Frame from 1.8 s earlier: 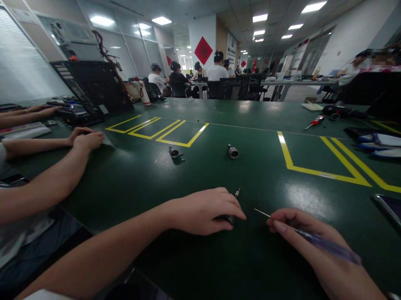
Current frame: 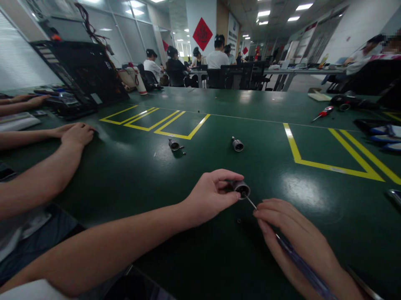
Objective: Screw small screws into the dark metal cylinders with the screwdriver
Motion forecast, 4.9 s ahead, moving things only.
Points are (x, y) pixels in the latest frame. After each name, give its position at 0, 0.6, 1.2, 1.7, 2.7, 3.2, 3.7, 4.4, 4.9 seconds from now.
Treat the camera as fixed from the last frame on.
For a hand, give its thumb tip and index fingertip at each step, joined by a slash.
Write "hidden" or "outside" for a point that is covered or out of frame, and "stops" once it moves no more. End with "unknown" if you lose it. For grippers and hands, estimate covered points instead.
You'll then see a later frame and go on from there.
purple-handled screwdriver: (288, 248) (278, 251) (275, 253) (300, 226) (290, 251) (285, 249) (279, 252) (279, 227) (288, 237)
dark metal cylinder: (241, 189) (239, 195) (240, 195) (235, 184) (240, 191) (242, 195) (240, 195) (225, 167) (231, 168)
small dark screw: (228, 206) (228, 206) (228, 206) (228, 206) (228, 206) (228, 206) (228, 206) (228, 206) (241, 219)
left hand: (243, 199)/(245, 180) (244, 201)/(244, 187) (244, 201)/(245, 188) (238, 190)/(239, 176) (242, 194)/(244, 181) (245, 198)/(249, 188) (243, 195)/(249, 188) (232, 174)/(229, 159) (236, 177)/(231, 162)
right hand: (265, 221)/(251, 220) (263, 228)/(246, 221) (264, 231)/(246, 224) (265, 218)/(264, 235) (266, 224)/(256, 225) (262, 224)/(251, 218) (261, 231)/(247, 221) (251, 215)/(246, 224) (254, 224)/(251, 237)

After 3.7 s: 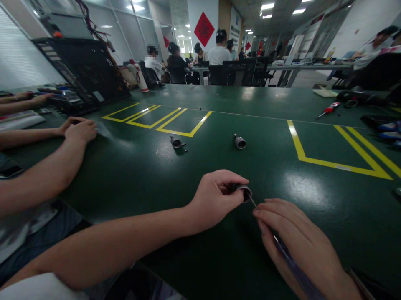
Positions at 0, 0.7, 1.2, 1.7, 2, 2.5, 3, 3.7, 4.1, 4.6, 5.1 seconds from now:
purple-handled screwdriver: (283, 250) (283, 225) (293, 235) (299, 242) (289, 237) (288, 242) (287, 246) (285, 251) (274, 249) (269, 245) (270, 248)
dark metal cylinder: (243, 193) (228, 164) (234, 166) (242, 179) (248, 189) (247, 193) (246, 193) (237, 184) (204, 137) (204, 132) (203, 134)
small dark screw: (231, 203) (231, 203) (244, 217) hidden hidden hidden hidden hidden hidden hidden hidden
left hand: (246, 193)/(252, 186) (234, 172)/(232, 156) (239, 174)/(234, 159) (243, 187)/(247, 171) (244, 194)/(254, 178) (242, 192)/(255, 183) (239, 191)/(256, 182) (230, 179)/(244, 172) (203, 138)/(207, 135) (201, 133)/(205, 129) (200, 137)/(203, 129)
right hand: (264, 228)/(250, 218) (254, 212)/(249, 221) (257, 221)/(254, 234) (271, 215)/(261, 215) (264, 218)/(255, 212) (263, 213)/(253, 213) (267, 222)/(253, 217) (271, 226)/(254, 225) (263, 229)/(243, 230) (254, 229)/(240, 235) (254, 235)/(240, 240)

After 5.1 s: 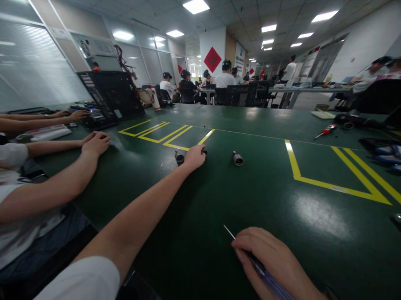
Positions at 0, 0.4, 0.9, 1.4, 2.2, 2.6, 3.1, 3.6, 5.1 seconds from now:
purple-handled screwdriver: (256, 264) (255, 265) (257, 269) (256, 272) (264, 262) (291, 265) (279, 247) (282, 236) (258, 223)
dark metal cylinder: (237, 159) (237, 159) (237, 159) (237, 159) (242, 175) (234, 208) (231, 211) (230, 211) (226, 205)
left hand: (202, 153)/(205, 146) (200, 152)/(205, 146) (201, 153)/(207, 147) (202, 152)/(208, 148) (245, 183)/(245, 171) (241, 220)/(238, 206) (240, 217)/(235, 214) (241, 217)/(235, 215) (237, 204)/(231, 206)
right hand: (243, 250)/(229, 254) (242, 251)/(229, 257) (241, 253)/(227, 257) (241, 254)/(228, 257) (246, 248)/(235, 252) (264, 240)/(256, 242) (252, 233)/(240, 229) (259, 224)/(244, 225) (264, 217)/(246, 215)

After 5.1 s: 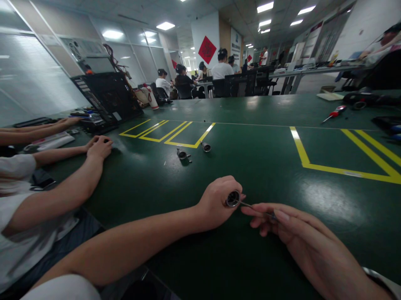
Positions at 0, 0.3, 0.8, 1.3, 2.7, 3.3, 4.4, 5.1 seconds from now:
purple-handled screwdriver: (268, 216) (271, 215) (269, 217) (270, 218) (268, 214) (271, 214) (272, 193) (281, 192)
dark metal cylinder: (232, 199) (235, 199) (232, 199) (234, 201) (233, 198) (233, 197) (236, 177) (236, 182)
left hand: (244, 197)/(238, 200) (246, 202)/(238, 203) (244, 197)/(238, 201) (246, 201)/(240, 203) (248, 203)/(238, 203) (247, 202)/(238, 201) (240, 178)/(240, 176) (245, 183)/(241, 183)
right hand: (274, 209)/(255, 208) (276, 211)/(257, 208) (272, 215)/(253, 213) (272, 214)/(256, 213) (270, 208)/(252, 208) (272, 204)/(255, 206) (282, 186)/(266, 189) (260, 182)/(254, 197)

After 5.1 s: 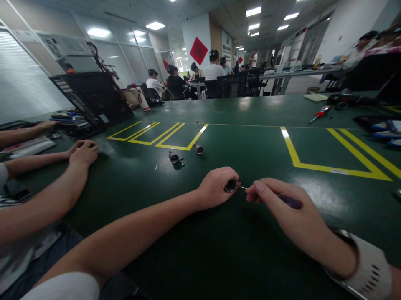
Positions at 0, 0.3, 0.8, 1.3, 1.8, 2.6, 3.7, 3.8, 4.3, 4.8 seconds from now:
purple-handled screwdriver: (274, 196) (276, 198) (267, 212) (260, 190) (261, 197) (260, 197) (261, 189) (260, 191) (259, 191) (265, 192)
left hand: (239, 186)/(235, 186) (236, 190)/(237, 191) (234, 188)/(235, 189) (236, 185)/(234, 187) (235, 187)/(235, 189) (235, 187)/(234, 188) (238, 185)/(234, 187) (236, 184)/(234, 186) (233, 184)/(233, 186) (231, 182)/(232, 185)
right hand: (253, 186)/(248, 202) (253, 188)/(248, 205) (249, 199)/(243, 210) (259, 178)/(249, 189) (254, 189)/(246, 198) (254, 191)/(245, 200) (259, 179)/(249, 187) (255, 183)/(245, 191) (255, 181)/(246, 190) (251, 183)/(243, 191)

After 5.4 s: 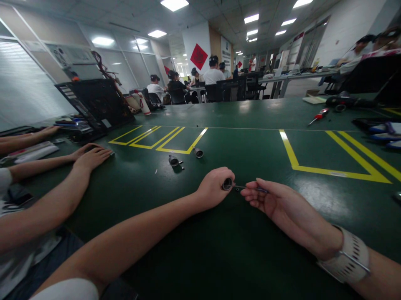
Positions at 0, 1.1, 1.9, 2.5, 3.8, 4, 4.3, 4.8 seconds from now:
purple-handled screwdriver: (257, 189) (272, 203) (246, 206) (273, 177) (278, 199) (263, 222) (263, 196) (262, 226)
dark metal cylinder: (227, 183) (220, 175) (216, 171) (230, 182) (233, 194) stops
left hand: (233, 184)/(231, 187) (226, 176)/(224, 176) (223, 171)/(220, 169) (240, 191)/(236, 183) (236, 195)/(236, 193) (235, 199)/(237, 196) (238, 200)/(239, 198) (235, 199)/(237, 196)
right hand: (255, 179)/(247, 185) (254, 199)/(253, 214) (241, 218)/(228, 199) (263, 177)/(253, 173) (259, 192)/(251, 203) (248, 209)/(247, 224) (258, 184)/(253, 197) (246, 214)/(247, 228)

